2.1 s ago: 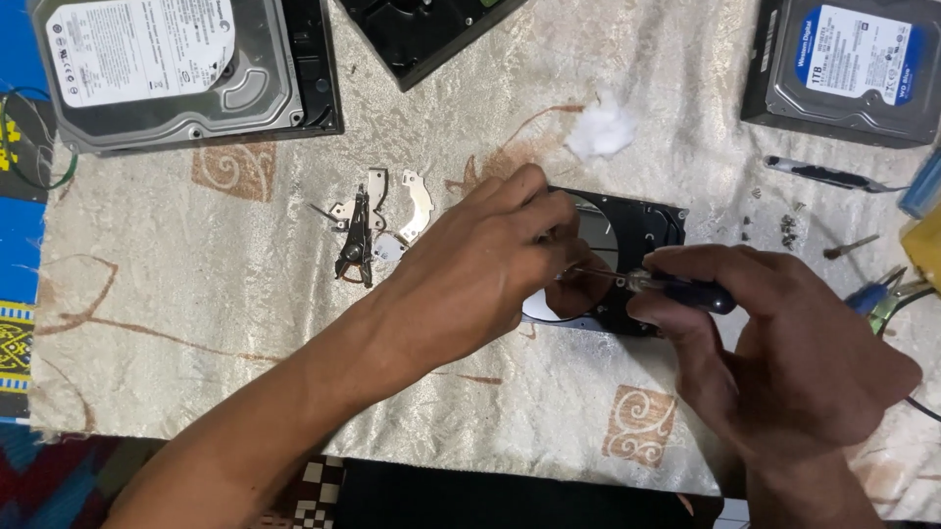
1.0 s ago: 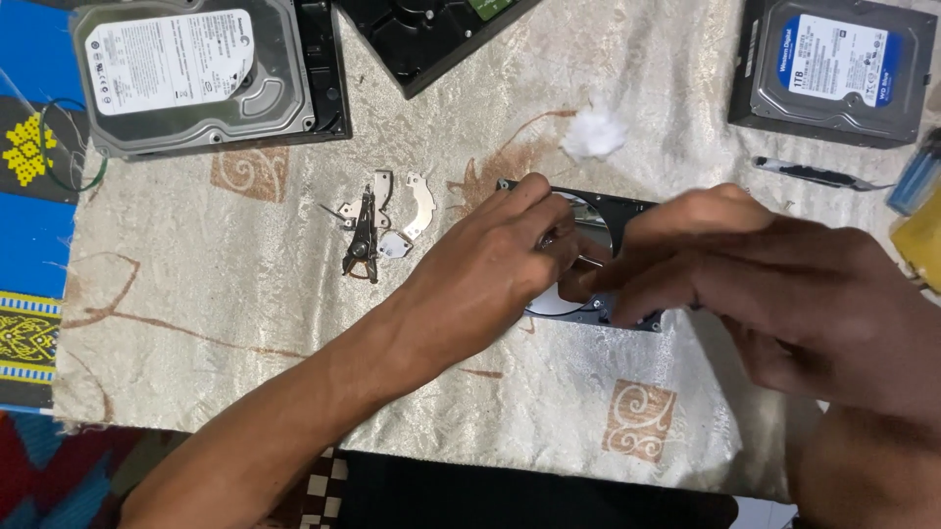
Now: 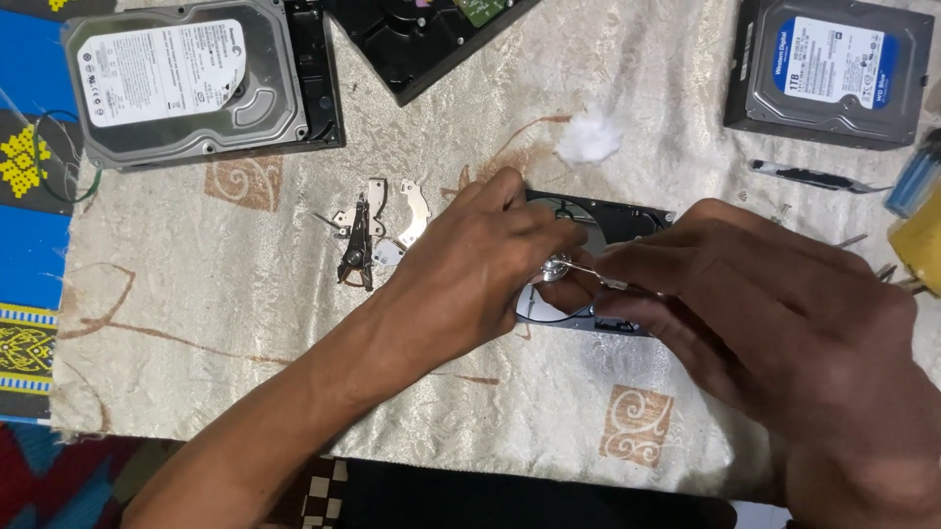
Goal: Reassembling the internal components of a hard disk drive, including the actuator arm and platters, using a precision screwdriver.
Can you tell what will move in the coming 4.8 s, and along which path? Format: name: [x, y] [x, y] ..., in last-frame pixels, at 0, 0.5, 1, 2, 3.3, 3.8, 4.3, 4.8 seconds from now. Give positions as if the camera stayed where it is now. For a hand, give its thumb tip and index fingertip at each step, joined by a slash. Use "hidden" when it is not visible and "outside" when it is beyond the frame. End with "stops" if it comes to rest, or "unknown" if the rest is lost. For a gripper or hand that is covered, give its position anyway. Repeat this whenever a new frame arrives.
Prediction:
blue-handled precision screwdriver: [612, 282] [624, 278] [603, 280] [637, 283] outside outside outside [927, 270]
left hand: [512, 264]/[582, 235] [515, 268]/[572, 234] [526, 274]/[557, 255] [526, 264]/[552, 253] [720, 252]/[709, 249] [770, 272]/[770, 261] [753, 267]/[780, 263] [769, 212]/[764, 222]
right hand: [586, 307]/[596, 266] [575, 307]/[656, 263] [603, 308]/[583, 250] [647, 265]/[641, 246] [917, 210]/outside outside outside outside

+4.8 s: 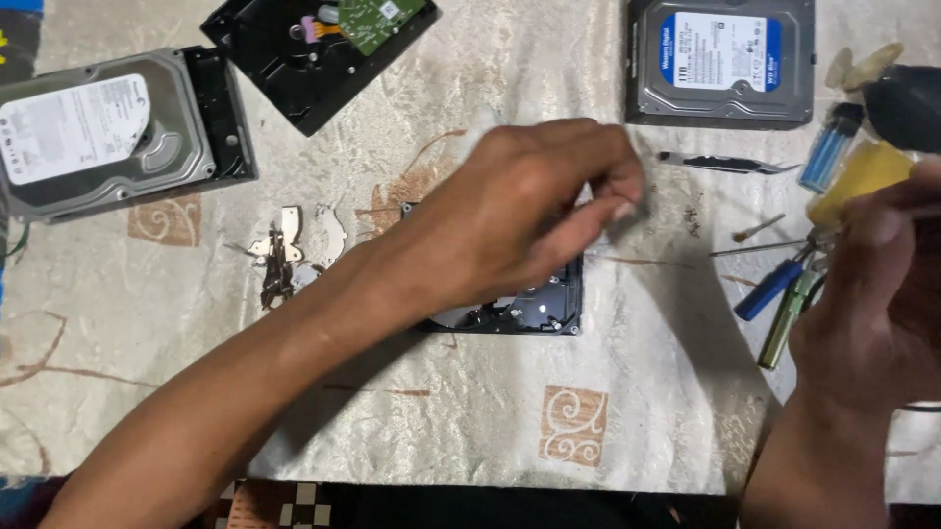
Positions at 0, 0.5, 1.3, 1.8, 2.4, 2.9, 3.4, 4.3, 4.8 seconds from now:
blue-handled precision screwdriver: [801, 244] [641, 293] [525, 318] [516, 311] [503, 301] [508, 304] [513, 305] [487, 297] [552, 249]
open hard drive with mirror platter: [500, 294] [500, 294] [500, 294] [479, 268] [483, 269] [482, 269] [487, 270] [483, 271] [490, 267]
left hand: [618, 203]/[619, 213] [481, 249]/[492, 235] [461, 236]/[476, 230] [430, 290]/[458, 241] [443, 305]/[457, 258] [439, 295]/[458, 250] [444, 294]/[462, 244] [446, 287]/[458, 249] [449, 294]/[455, 261]
right hand: [893, 209]/[897, 181] [572, 267]/[598, 274] [486, 258]/[486, 227] [495, 292]/[459, 272] [460, 284]/[467, 296] [489, 293]/[444, 268] [514, 297]/[454, 263] [451, 304]/[440, 275] [518, 257]/[517, 231]

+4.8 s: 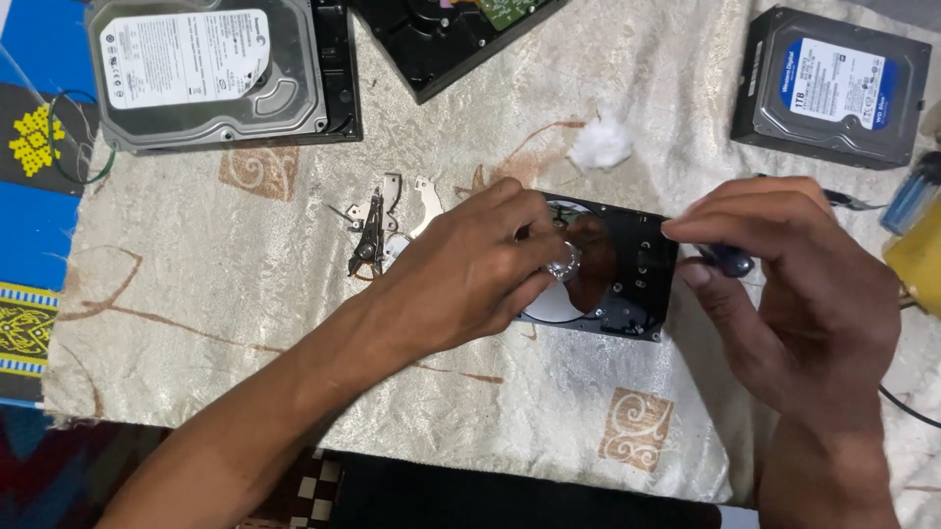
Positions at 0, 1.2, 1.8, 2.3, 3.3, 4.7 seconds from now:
blue-handled precision screwdriver: [718, 257] [716, 272] [737, 291] [732, 296] [620, 304] [649, 309]
left hand: [549, 286]/[565, 254] [564, 265]/[564, 253] [568, 270]/[562, 260] [555, 275]/[567, 261] [546, 284]/[573, 241] [586, 283]/[581, 266]
right hand: [677, 260]/[675, 233] [683, 278]/[713, 232] [702, 285]/[728, 256] [714, 261]/[690, 260] [576, 290]/[571, 258] [598, 260]/[611, 262]

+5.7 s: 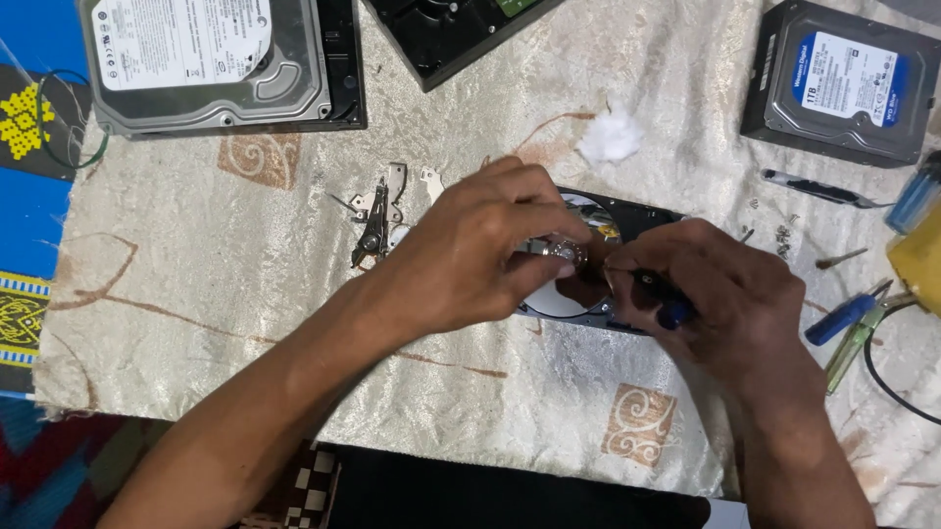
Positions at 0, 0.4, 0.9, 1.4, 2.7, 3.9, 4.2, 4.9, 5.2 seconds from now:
blue-handled precision screwdriver: [665, 301] [632, 306] [623, 308] [626, 300] [624, 282] [627, 280] [693, 260] [688, 272] [685, 270]
left hand: [569, 276]/[588, 241] [551, 282]/[577, 237] [558, 280]/[579, 238] [567, 279]/[577, 236] [568, 261]/[586, 216] [571, 265]/[585, 217] [569, 265]/[585, 216] [582, 269]/[580, 240] [583, 263]/[582, 235]
right hand: [600, 278]/[616, 258] [589, 294]/[580, 252] [592, 285]/[575, 240] [600, 292]/[568, 241] [601, 294]/[596, 285] [587, 275]/[582, 253] [656, 276]/[640, 248] [671, 292]/[693, 286] [668, 295]/[681, 286]

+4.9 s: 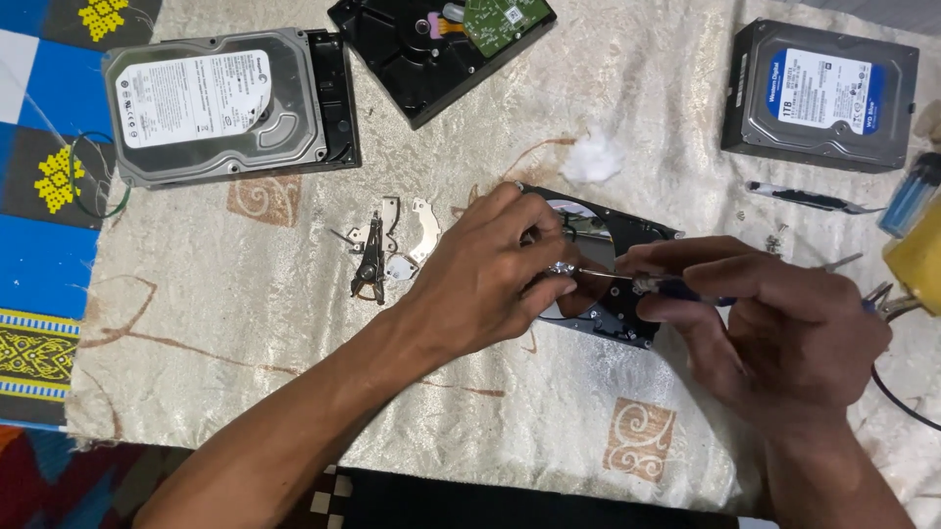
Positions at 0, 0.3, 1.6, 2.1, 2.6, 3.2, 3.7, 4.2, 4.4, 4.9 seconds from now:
blue-handled precision screwdriver: [662, 287] [659, 284] [624, 284] [625, 283] [639, 282] [632, 281] [627, 264] [624, 267] [622, 267] [640, 265]
left hand: [569, 286]/[565, 259] [570, 280]/[567, 254] [569, 283]/[563, 255] [571, 283]/[562, 258] [568, 284]/[573, 251] [562, 277]/[576, 250] [586, 276]/[591, 260] [565, 287]/[587, 235] [556, 287]/[580, 245] [555, 287]/[575, 244]
right hand: [646, 307]/[668, 300] [644, 310]/[657, 300] [646, 317]/[622, 314] [630, 311]/[614, 305] [595, 313]/[636, 273] [578, 319]/[670, 257] [586, 313]/[657, 234] [634, 282]/[621, 251] [625, 288]/[629, 250] [585, 253]/[658, 263]

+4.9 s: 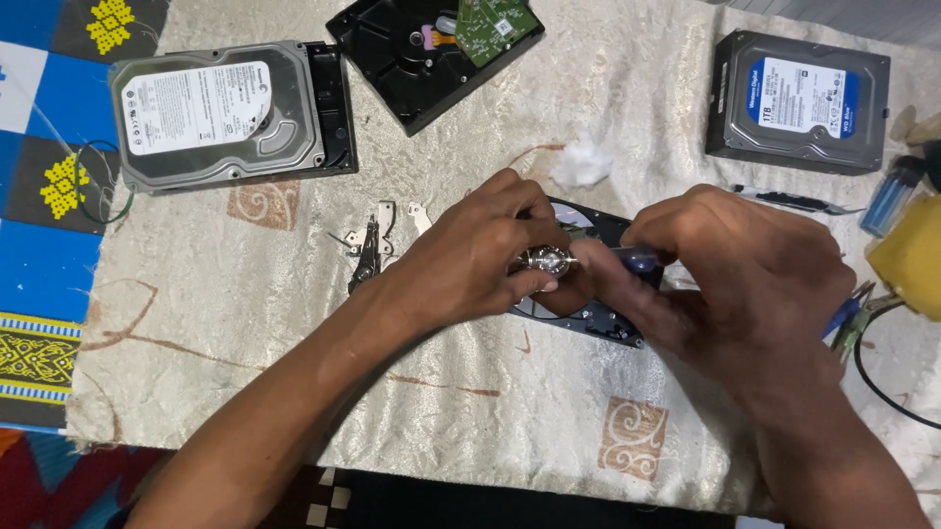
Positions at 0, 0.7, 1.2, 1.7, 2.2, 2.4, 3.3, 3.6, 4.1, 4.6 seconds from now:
blue-handled precision screwdriver: [626, 260] [622, 245] [624, 258] [637, 258] [611, 252] [628, 243] [626, 250] [605, 256] [630, 249] [612, 260]
left hand: [548, 287]/[567, 245] [584, 270]/[583, 253] [552, 289]/[570, 249] [595, 277]/[586, 241] [594, 271]/[594, 239] [597, 268]/[591, 246] stops
right hand: [575, 249]/[644, 258] [569, 300]/[655, 213] [610, 293]/[625, 242] [556, 260]/[718, 291] [629, 267]/[619, 243] [600, 269]/[642, 219] [608, 287]/[649, 230] [633, 272]/[612, 257] [610, 292]/[621, 218] [621, 293]/[611, 246]

